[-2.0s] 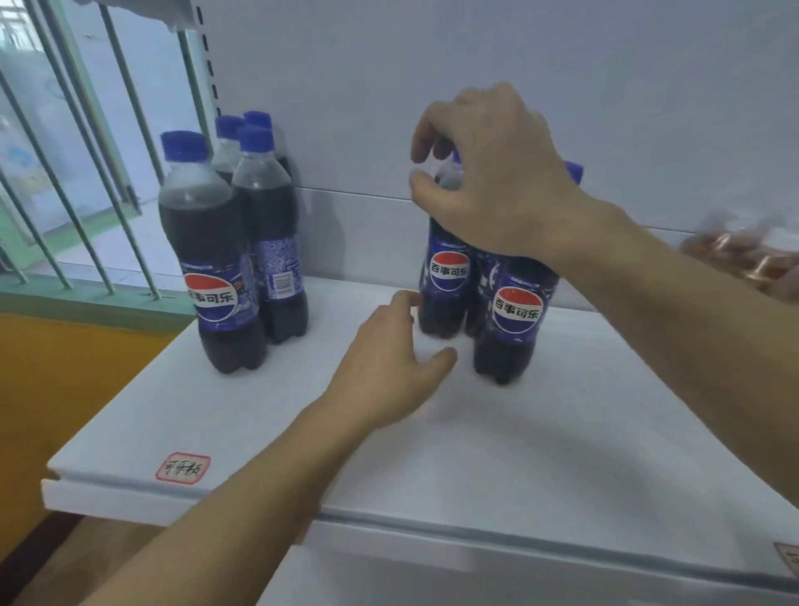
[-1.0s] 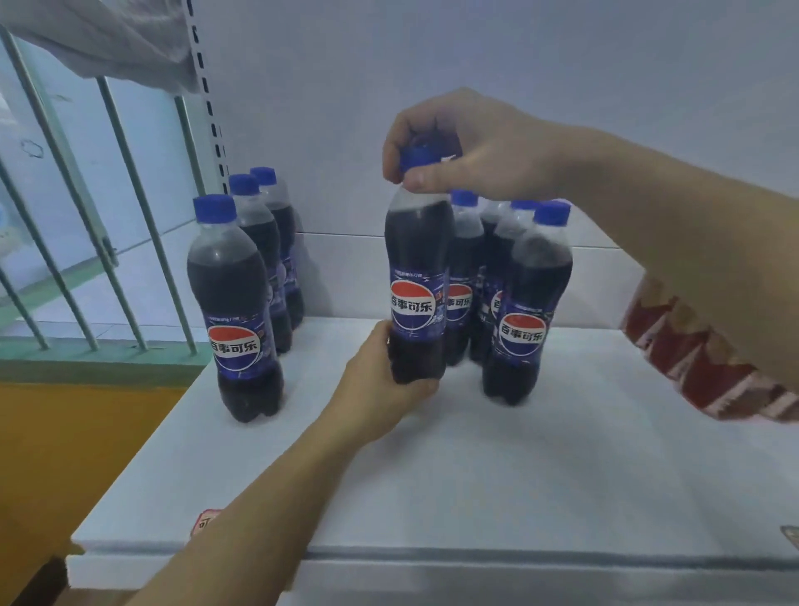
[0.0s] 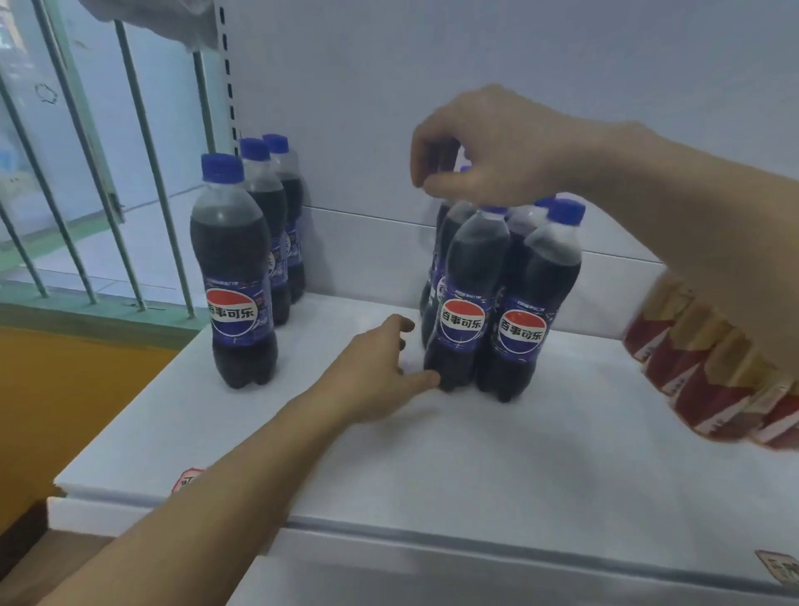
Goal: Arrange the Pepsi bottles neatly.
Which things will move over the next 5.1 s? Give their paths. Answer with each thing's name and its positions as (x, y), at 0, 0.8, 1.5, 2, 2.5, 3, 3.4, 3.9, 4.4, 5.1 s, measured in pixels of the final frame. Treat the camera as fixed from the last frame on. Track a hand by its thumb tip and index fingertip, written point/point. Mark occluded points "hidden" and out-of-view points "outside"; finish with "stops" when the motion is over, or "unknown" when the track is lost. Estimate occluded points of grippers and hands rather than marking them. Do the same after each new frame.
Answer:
Pepsi bottle: (233, 272) (327, 240) (406, 237) (414, 169) stops
Pepsi bottle: (268, 231) (268, 231) (268, 231) (268, 231) (263, 231) (385, 234) (390, 237) (334, 239) stops
Pepsi bottle: (290, 219) (290, 219) (290, 219) (290, 219) (290, 219) (290, 219) (290, 219) (268, 223) (356, 223) (403, 277)
left hand: (442, 374)/(417, 324) (336, 332)/(322, 278) (412, 301)/(388, 269) (380, 342)/(364, 309) (286, 328)/(265, 282) (409, 329)/(379, 289) (416, 337)/(387, 298) (277, 305)/(234, 257) (380, 342)/(348, 288) (416, 378)/(383, 320)
right hand: (433, 179)/(425, 186) (306, 148)/(313, 150) (408, 183)/(404, 181) (263, 101)/(286, 105) (236, 163)/(273, 166) (384, 167)/(404, 171) (390, 188)/(414, 188) (242, 159)/(248, 151) (318, 132)/(330, 122) (394, 191)/(405, 164)

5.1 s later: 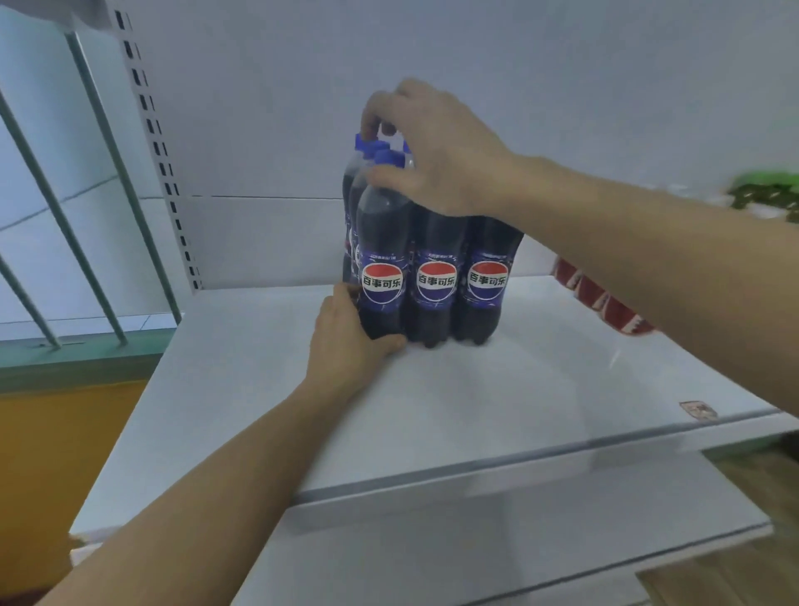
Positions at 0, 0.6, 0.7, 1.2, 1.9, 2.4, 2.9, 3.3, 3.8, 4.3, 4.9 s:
Pepsi bottle: (358, 206) (358, 206) (358, 206) (412, 150) (382, 148) (372, 149) stops
Pepsi bottle: (382, 250) (376, 254) (376, 254) (374, 253) (372, 252) (369, 251) stops
Pepsi bottle: (489, 260) (489, 260) (489, 260) (487, 252) (486, 251) (484, 253) (477, 250) stops
left hand: (409, 342)/(363, 296) (328, 264)/(341, 282) (325, 251)/(338, 270) (345, 238)/(382, 258) (354, 232)/(366, 244) (405, 324)/(375, 269) (402, 332)/(377, 274) (413, 327)/(377, 272) (410, 329)/(377, 277) (413, 331)/(381, 275) (342, 238)/(378, 256)
right hand: (368, 167)/(371, 140) (512, 241)/(493, 243) (502, 231)/(485, 238) (477, 232)/(458, 252) (488, 224)/(453, 244) (478, 328)/(450, 281) (451, 317)/(453, 268) (474, 310)/(477, 259) (475, 311)/(477, 263) (470, 316)/(458, 256) (470, 253)/(453, 268)

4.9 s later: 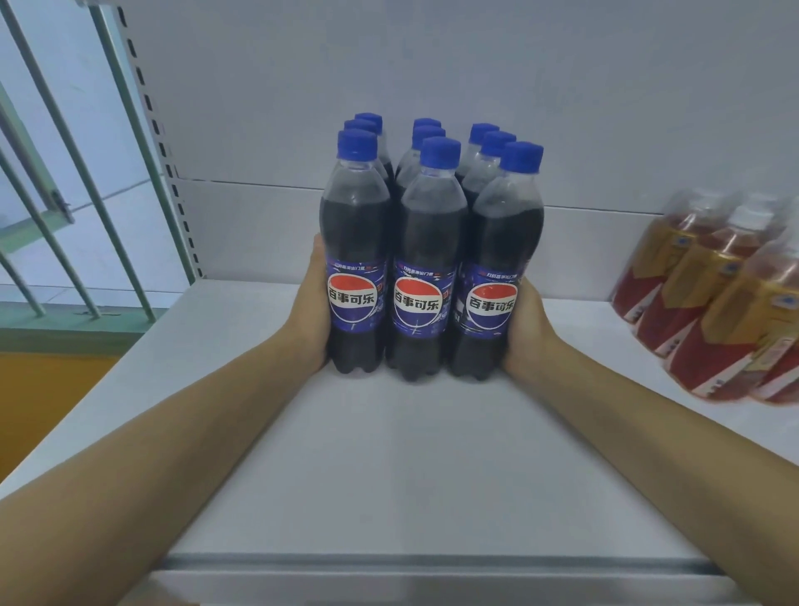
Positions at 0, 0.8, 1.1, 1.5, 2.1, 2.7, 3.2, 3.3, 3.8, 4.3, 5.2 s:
Pepsi bottle: (427, 260) (330, 257) (328, 257) (328, 255) (328, 256) (329, 255) (329, 252) (329, 251) (331, 251) (331, 251) (325, 259)
Pepsi bottle: (372, 125) (286, 128) (282, 125) (278, 118) (272, 112) stops
Pepsi bottle: (366, 130) (270, 149) (269, 147) (270, 139) (260, 120) stops
Pepsi bottle: (356, 252) (259, 249) (260, 251) (260, 248) (261, 247) (260, 244) (265, 243) (265, 240) (262, 242) (260, 243) (263, 248)
Pepsi bottle: (498, 262) (403, 257) (400, 258) (399, 258) (399, 258) (400, 257) (402, 256) (401, 253) (404, 256) (369, 264) (369, 264)
bunch of Pepsi bottles: (454, 175) (365, 169) (361, 167) stops
left hand: (329, 236)/(374, 261) (235, 234)/(278, 262) (234, 234)/(281, 259) (226, 224)/(283, 254) (293, 358)/(272, 264) (296, 357)/(266, 258) (308, 364)/(280, 271) (309, 358)/(278, 270) (290, 374)/(276, 283) (287, 364)/(274, 265) (294, 361)/(273, 267)
right hand: (492, 266)/(463, 283) (409, 262)/(378, 278) (409, 260)/(379, 276) (409, 257)/(380, 274) (364, 328)/(389, 259) (359, 345)/(379, 269) (340, 360)/(407, 269) (341, 355)/(408, 269) (367, 359)/(408, 290) (393, 227)/(433, 186) (284, 162)/(308, 141)

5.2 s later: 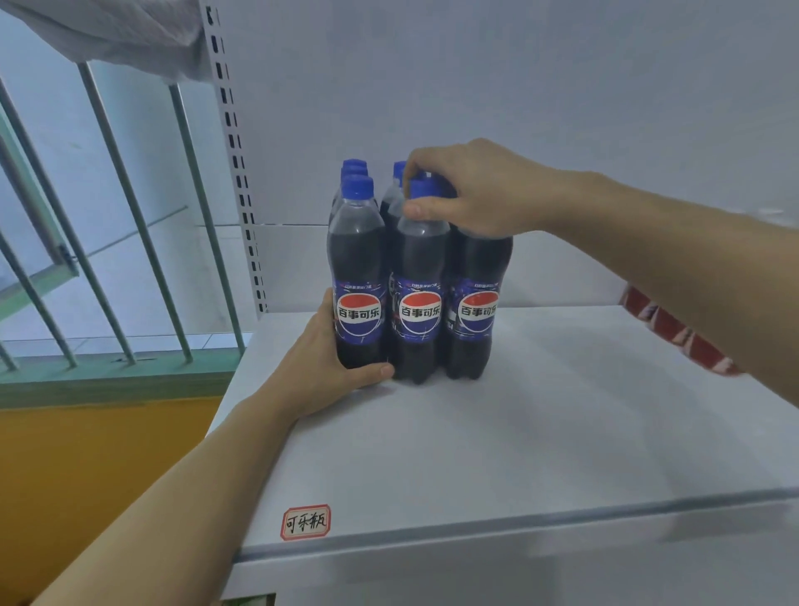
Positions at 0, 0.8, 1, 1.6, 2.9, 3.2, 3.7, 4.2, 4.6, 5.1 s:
bunch of Pepsi bottles: (406, 206) (406, 206) (406, 206) (406, 206) (439, 208) (441, 207) (440, 206) (440, 206) (546, 256) (546, 256)
left hand: (399, 370)/(361, 293) (378, 376)/(347, 330) (378, 374)/(350, 329) (376, 373)/(355, 323) (333, 271)/(368, 289) (333, 270)/(368, 288) (333, 271)/(368, 287) (329, 267)/(371, 286) (340, 268)/(355, 276) (397, 381)/(361, 300)
right hand: (403, 206)/(411, 189) (450, 354)/(474, 299) (447, 356)/(474, 298) (451, 356)/(472, 297) (476, 275)/(453, 297) (477, 273)/(453, 294) (481, 270)/(454, 289) (475, 278)/(454, 296) (535, 242)/(487, 247) (435, 369)/(465, 296)

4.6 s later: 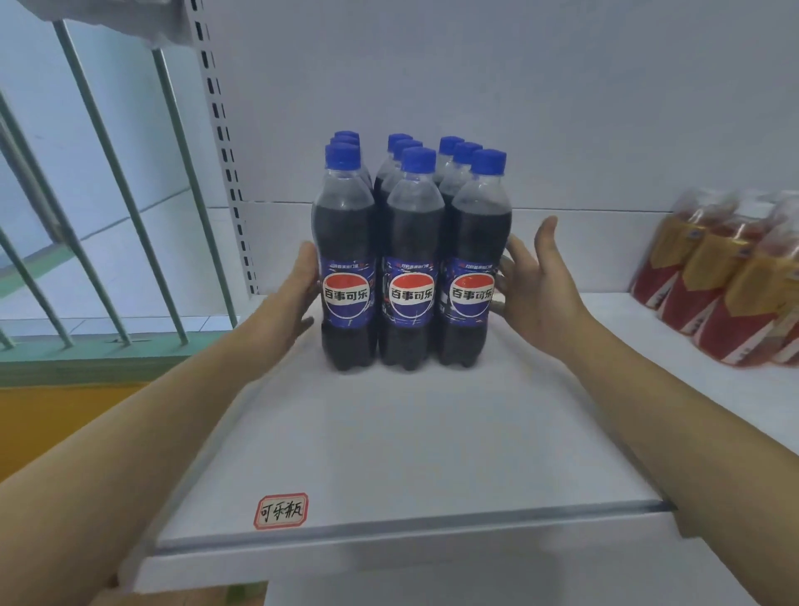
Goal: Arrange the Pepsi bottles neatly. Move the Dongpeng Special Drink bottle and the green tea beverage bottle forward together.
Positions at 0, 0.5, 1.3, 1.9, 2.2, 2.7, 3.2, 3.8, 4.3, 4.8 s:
Pepsi bottle: (412, 259) (409, 258) (536, 293) stops
bunch of gold and red Dongpeng drink bottles: (728, 275) (728, 275) (728, 275) (728, 275) (728, 275) outside (755, 276) (744, 277) (756, 277) (741, 279)
left hand: (322, 244)/(344, 255) (386, 366)/(350, 280) (408, 425)/(387, 406) (713, 328)/(662, 304) (721, 264)/(669, 284) (715, 237)/(780, 249) (665, 236)/(737, 249) (653, 238)/(724, 252) (737, 283)/(621, 254) (703, 334)/(656, 290)
right hand: (537, 221)/(486, 227) (426, 354)/(461, 278) (520, 380)/(515, 348) outside/(788, 358) outside outside (765, 245)/(767, 266) (742, 252)/(742, 268) outside/(745, 247) (768, 341)/(753, 275)

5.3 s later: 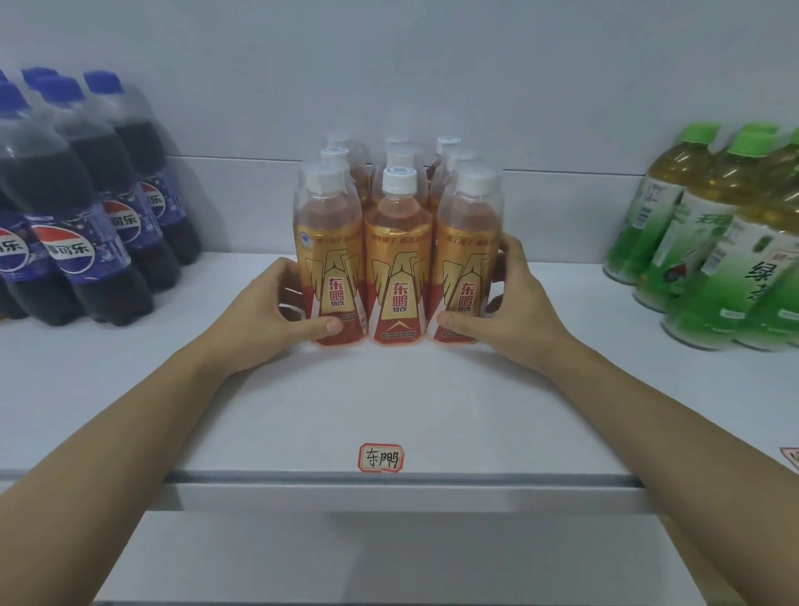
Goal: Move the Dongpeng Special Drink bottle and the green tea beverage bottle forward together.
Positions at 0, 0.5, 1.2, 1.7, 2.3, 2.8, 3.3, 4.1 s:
left hand: (343, 324)/(318, 281) (345, 323)/(319, 286) (331, 300)/(328, 280) (305, 207)/(358, 222) (322, 209)/(363, 226) (287, 202)/(318, 213) (352, 340)/(339, 252) (620, 308)/(590, 289)
right hand: (439, 319)/(477, 241) (440, 314)/(471, 252) (481, 257)/(500, 225) (463, 225)/(453, 250) (466, 223)/(458, 244) (538, 195)/(496, 206) (430, 318)/(466, 265) (777, 364)/(763, 370)

